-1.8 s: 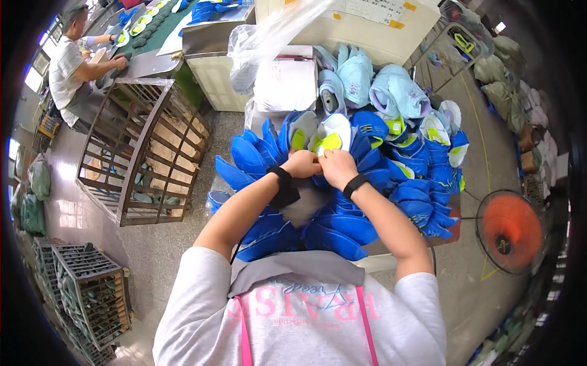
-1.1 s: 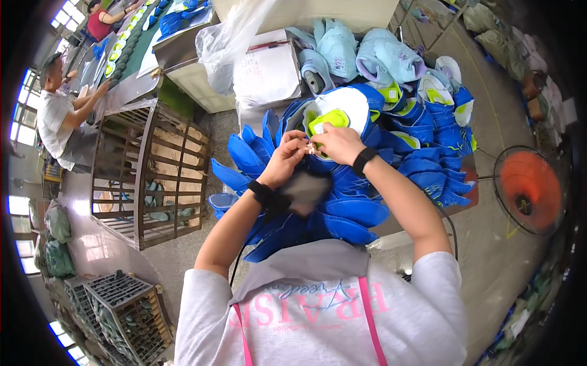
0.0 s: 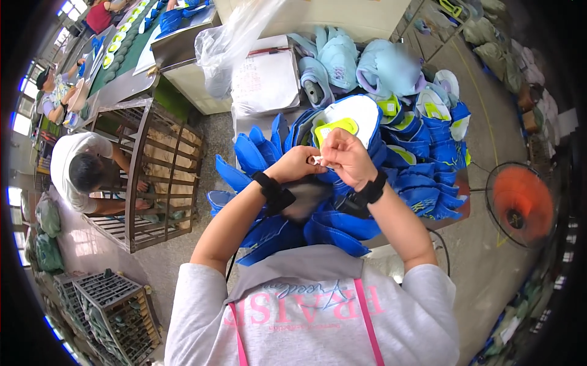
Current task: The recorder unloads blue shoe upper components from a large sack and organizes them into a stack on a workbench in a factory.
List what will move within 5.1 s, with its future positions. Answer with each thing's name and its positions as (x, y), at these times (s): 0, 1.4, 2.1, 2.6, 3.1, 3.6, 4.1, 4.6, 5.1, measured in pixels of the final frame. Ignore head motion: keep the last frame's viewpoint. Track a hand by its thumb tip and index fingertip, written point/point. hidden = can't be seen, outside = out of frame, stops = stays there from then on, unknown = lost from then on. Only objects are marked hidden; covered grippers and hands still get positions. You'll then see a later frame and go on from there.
bundle of blue shoe uppers: (252, 165) (252, 165) (252, 165) (252, 165) (252, 165) (252, 192) (248, 165) (250, 165) (243, 195)
pale pink string: (316, 160) (322, 152) (318, 136) (372, 153) (365, 154) (371, 171) (311, 152) (391, 141) (272, 199)
left hand: (323, 170)/(318, 164) (332, 158)/(328, 160) (320, 150)/(319, 147) (315, 109)/(316, 108) (303, 146)/(305, 141) (251, 205)/(252, 195) (305, 156)/(308, 129) (299, 146)/(292, 137) (282, 141)/(282, 137)
right hand: (326, 152)/(331, 145) (332, 152)/(340, 152) (335, 153)/(341, 156) (398, 144)/(389, 148) (379, 151)/(367, 154) (332, 163)/(332, 148) (313, 137)/(317, 135) unknown

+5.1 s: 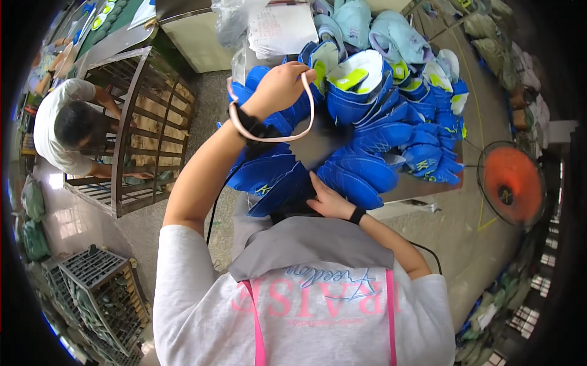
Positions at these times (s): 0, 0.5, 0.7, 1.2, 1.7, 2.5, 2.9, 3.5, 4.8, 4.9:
bundle of blue shoe uppers: (261, 133) (260, 144) (241, 145) (156, 232) (159, 312) (94, 265) (79, 245) (45, 217) hidden hidden
pale pink string: (293, 137) (254, 142) (234, 141) (91, 312) (163, 347) (115, 306) hidden hidden (26, 143) hidden
left hand: (312, 77)/(309, 75) (263, 108)/(270, 102) (231, 102)/(246, 109) (68, 283)/(69, 261) (154, 328)/(163, 326) (136, 292)/(137, 292) (116, 266)/(116, 265) (59, 213)/(60, 214) (25, 132)/(25, 130) unknown
right hand: (308, 204)/(309, 175) (309, 191)/(314, 186) (307, 191)/(307, 196) (262, 214)/(261, 223) (168, 290)/(170, 290) (81, 265)/(84, 265) (54, 249)/(56, 249) (31, 210)/(33, 210) unknown

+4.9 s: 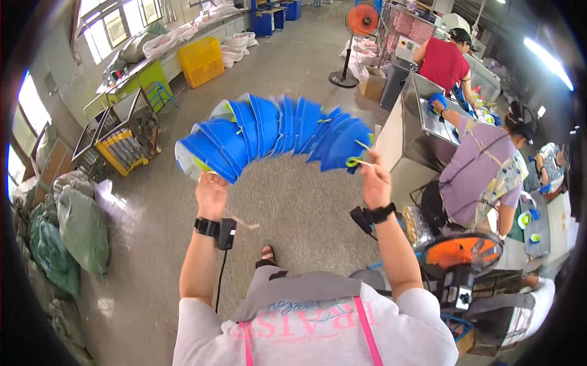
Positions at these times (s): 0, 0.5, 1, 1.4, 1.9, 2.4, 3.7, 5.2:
bundle of blue shoe uppers: (275, 128) (318, 98) (370, 79) (389, 60) (431, 78) (444, 100) (441, 102) (433, 101)
pale pink string: (243, 223) hidden hidden hidden hidden (407, 88) (414, 86) (356, 177)
left hand: (206, 171)/(216, 167) (273, 111)/(284, 108) unknown
right hand: (368, 171)/(364, 172) (384, 146)/(380, 136) (403, 116)/(398, 112) (419, 92)/(416, 96) (442, 112)/(438, 111) (440, 132)/(437, 137) (434, 146)/(432, 151) (301, 166)/(295, 168)

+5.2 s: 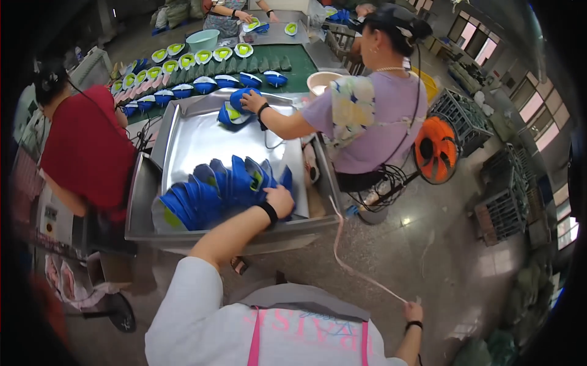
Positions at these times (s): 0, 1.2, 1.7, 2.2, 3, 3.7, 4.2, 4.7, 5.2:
bundle of blue shoe uppers: (223, 190) (274, 184) (274, 184) hidden hidden hidden hidden hidden hidden
pale pink string: (349, 267) (467, 259) (477, 215) (464, 145) (443, 90) (416, 58) (400, 42) (376, 28) (361, 16)
left hand: (289, 207)/(286, 203) (464, 244)/(459, 246) (482, 194)/(478, 195) (471, 139)/(471, 144) (439, 92)/(436, 89) (423, 62)/(421, 58) (397, 45)/(395, 47) (373, 26)/(375, 27) (360, 18)/(360, 19)
right hand: (408, 305)/(408, 308) (472, 278)/(469, 280) (476, 236)/(475, 238) (454, 152)/(451, 150) (446, 96)/(447, 99) (420, 60)/(419, 60) (402, 45)/(402, 45) (378, 35)/(377, 37) (364, 25)/(361, 25)

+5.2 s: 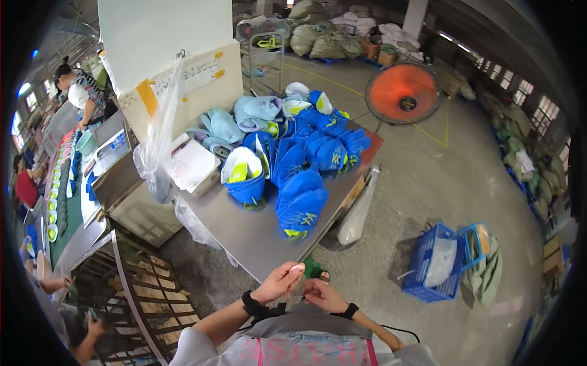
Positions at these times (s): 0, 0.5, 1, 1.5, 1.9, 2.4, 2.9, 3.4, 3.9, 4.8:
pale pink string: (296, 270) (269, 197) (221, 184) (194, 151) stops
bundle of blue shoe uppers: (289, 178) (289, 178) (289, 178) (289, 178) (283, 179) (278, 191) (276, 189) (268, 206) (253, 196) (252, 175)
left hand: (298, 269)/(304, 273) (262, 188)/(263, 187) (217, 175)/(215, 172) (197, 159)/(185, 150) (239, 164)/(230, 156) (257, 194)/(248, 185) (272, 176)/(253, 183) (265, 204)/(256, 211) (246, 189)/(237, 188) (276, 172)/(263, 165)
right hand: (309, 295)/(305, 286) (341, 231)/(336, 230) (337, 219)/(333, 218) (338, 213)/(336, 212) (332, 219)/(330, 202) (319, 215)/(315, 202) (304, 212)/(307, 182) (308, 217)/(293, 190) (284, 202)/(275, 179) (306, 204)/(298, 201)

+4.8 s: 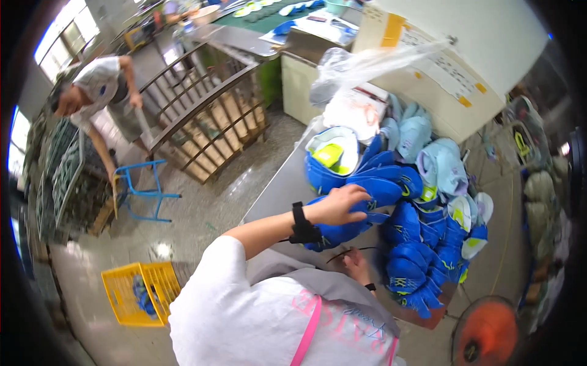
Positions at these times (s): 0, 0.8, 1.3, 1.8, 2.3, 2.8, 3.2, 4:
black cord: (353, 250) (367, 244) (362, 244) (373, 248) (389, 292) (374, 298) (389, 298) (379, 295)
left hand: (363, 217)/(370, 198) (354, 272)/(355, 261) (337, 270)/(338, 260) (352, 261)/(359, 247) (360, 294)/(359, 293) (374, 283)/(373, 282) (391, 295)/(392, 295) (396, 269)/(420, 253)
right hand: (346, 257)/(350, 247) (370, 277)/(371, 267) (362, 289)/(362, 280) (356, 287)/(358, 278) (367, 295)/(383, 280) (377, 311)/(374, 308) (381, 300)/(379, 297) (390, 305)/(388, 304)

